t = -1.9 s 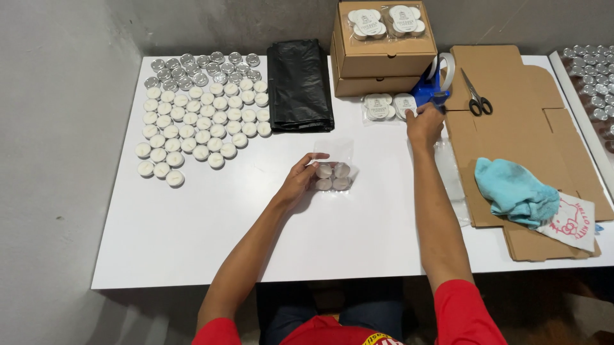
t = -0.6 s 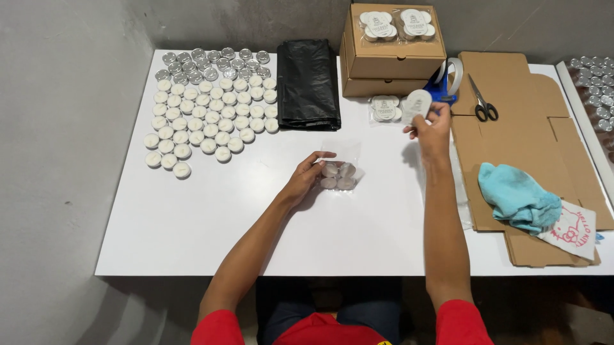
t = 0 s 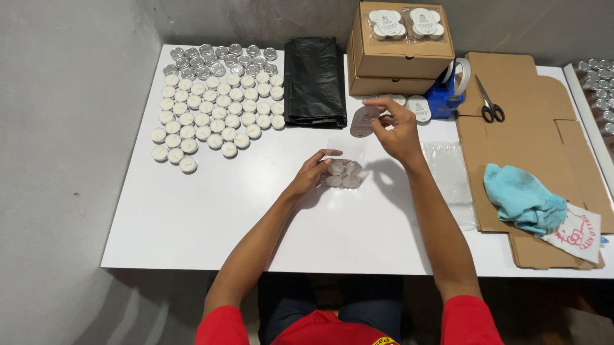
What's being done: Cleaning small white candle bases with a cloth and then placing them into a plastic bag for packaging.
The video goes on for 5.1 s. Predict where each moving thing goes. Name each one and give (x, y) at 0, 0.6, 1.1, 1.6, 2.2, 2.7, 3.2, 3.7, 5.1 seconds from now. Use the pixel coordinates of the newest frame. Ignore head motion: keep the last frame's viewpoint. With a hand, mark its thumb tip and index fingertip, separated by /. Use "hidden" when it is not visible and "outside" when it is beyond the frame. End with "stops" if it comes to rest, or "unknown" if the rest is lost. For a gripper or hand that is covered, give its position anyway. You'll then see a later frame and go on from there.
round white printed label: (365, 121) (347, 147) (345, 163) (344, 173) (343, 174) (344, 176) (342, 175) (343, 173) hidden
left hand: (329, 159)/(340, 151) (330, 161)/(338, 152) (333, 174)/(339, 153) (331, 177)/(340, 153) (332, 176)/(341, 152) (332, 176)/(340, 153) (331, 176)/(342, 152) (333, 167)/(341, 152) (327, 165)/(328, 170)
right hand: (374, 120)/(365, 102) (356, 133)/(349, 129) (356, 146)/(345, 147) (353, 156)/(344, 156) (356, 159)/(347, 159) (352, 163)/(343, 164) (348, 153)/(347, 156) (353, 166)/(356, 150) (365, 158)/(366, 171)

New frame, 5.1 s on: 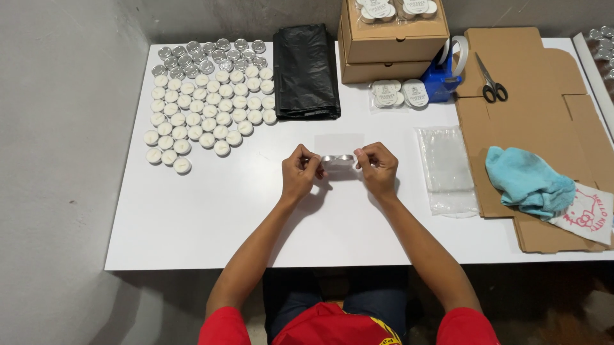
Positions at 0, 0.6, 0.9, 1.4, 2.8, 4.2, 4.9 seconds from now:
left hand: (319, 158)/(320, 163) (316, 161)/(318, 169) (315, 160)/(315, 167) (318, 165)/(313, 144) (337, 165)/(332, 160) (339, 166)/(330, 162) (337, 164)/(327, 161)
right hand: (358, 148)/(359, 161) (359, 153)/(365, 154) (357, 158)/(351, 161) (344, 172)/(350, 165) (348, 160)/(353, 146) (450, 73)/(448, 74) (449, 84)/(449, 88)

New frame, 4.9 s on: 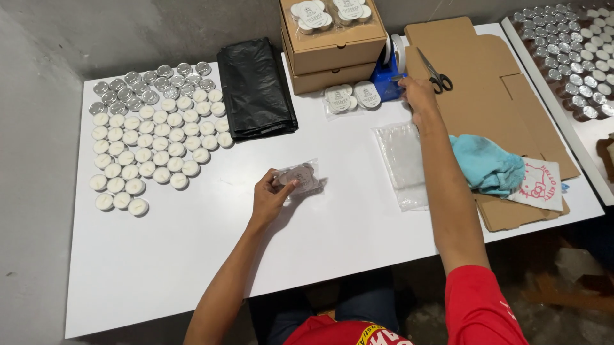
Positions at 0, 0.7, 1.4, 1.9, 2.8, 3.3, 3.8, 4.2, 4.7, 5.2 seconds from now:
left hand: (302, 182)/(292, 180) (302, 182)/(293, 179) (300, 180)/(292, 177) (298, 181)/(289, 178) (301, 180)/(290, 176) (294, 180)/(288, 178) (290, 179)/(282, 179) (292, 182)/(284, 174) (289, 179)/(283, 177) (288, 179)/(282, 177)
right hand: (400, 82)/(401, 86) (396, 83)/(394, 85) (393, 84)/(393, 87) (395, 83)/(392, 89) (398, 81)/(396, 88) (397, 81)/(394, 90) (396, 83)/(395, 90) (394, 83)/(398, 88) (395, 84)/(391, 76) (394, 97)/(386, 75)

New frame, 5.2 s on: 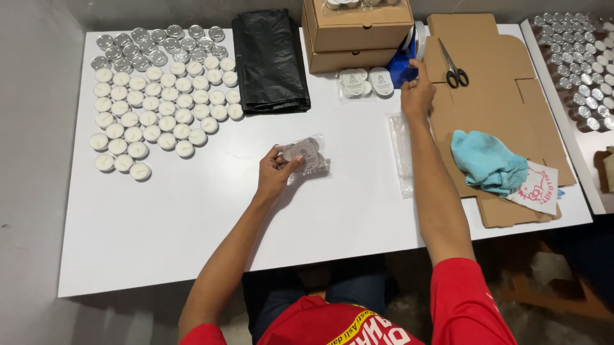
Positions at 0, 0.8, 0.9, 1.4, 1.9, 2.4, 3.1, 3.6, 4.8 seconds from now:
clear plastic bag of tealight candles: (303, 155) (319, 169) (319, 171) (317, 173) (322, 172) (320, 171) (319, 172) (329, 175) (355, 79)
round white printed label: (302, 153) hidden hidden hidden hidden hidden hidden hidden (355, 78)
left hand: (301, 157)/(294, 154) (314, 176)/(316, 165) (311, 172)/(316, 167) (319, 177)/(324, 176) (319, 182)/(326, 178) (318, 182)/(322, 181) (320, 180)/(323, 179) (317, 178)/(322, 174) (295, 152)/(304, 152)
right hand: (412, 86)/(408, 63) (371, 122)/(371, 109) (359, 128)/(357, 122) (332, 159)/(330, 162) (324, 164)/(320, 164) (321, 172)/(327, 132) (324, 167)/(326, 163) (330, 190)/(321, 164) (367, 74)/(374, 68)

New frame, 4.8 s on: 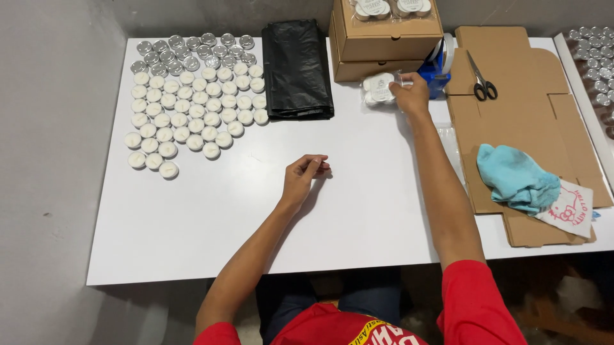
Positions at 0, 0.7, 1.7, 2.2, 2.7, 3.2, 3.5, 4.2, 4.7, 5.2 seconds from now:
light blue cloth with white cuff: (528, 184) (528, 184) (529, 184) (549, 187) (544, 179) (555, 184) (546, 183) (594, 168) (514, 174) (510, 181)
right hand: (392, 84)/(400, 78) (375, 102)/(377, 92) (581, 197)/(585, 198) (483, 184)/(495, 169) (575, 178)/(572, 179) (517, 182)/(512, 169) (545, 189)/(531, 190) outside (541, 182)/(551, 168) (546, 201)/(556, 207)

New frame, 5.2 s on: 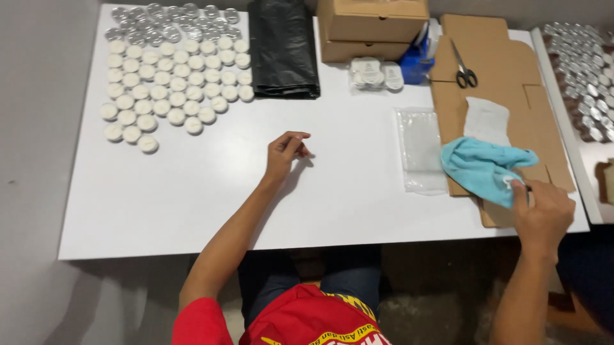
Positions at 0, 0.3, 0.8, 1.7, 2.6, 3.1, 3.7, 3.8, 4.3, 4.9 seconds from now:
light blue cloth with white cuff: (485, 161) (455, 161) (392, 175) (393, 178) (389, 174) (388, 172) (384, 170) stops
white tealight candle: (193, 126) (193, 126) (193, 126) (193, 126) (192, 127) (306, 128) (310, 131) stops
left hand: (301, 137)/(308, 138) (297, 137)/(305, 138) (262, 128)/(271, 128) (264, 127)/(271, 128) (199, 132)/(181, 131) (305, 138)/(301, 118) (315, 139)/(307, 122) stops
right hand: (516, 180)/(524, 186) (455, 165)/(452, 175) (334, 168)/(328, 158) (316, 206)/(325, 183) (329, 146)/(330, 142) (320, 130)/(316, 120) (324, 137)/(317, 121) (325, 137)/(317, 121) (323, 138)/(316, 124) (326, 137)/(322, 125)

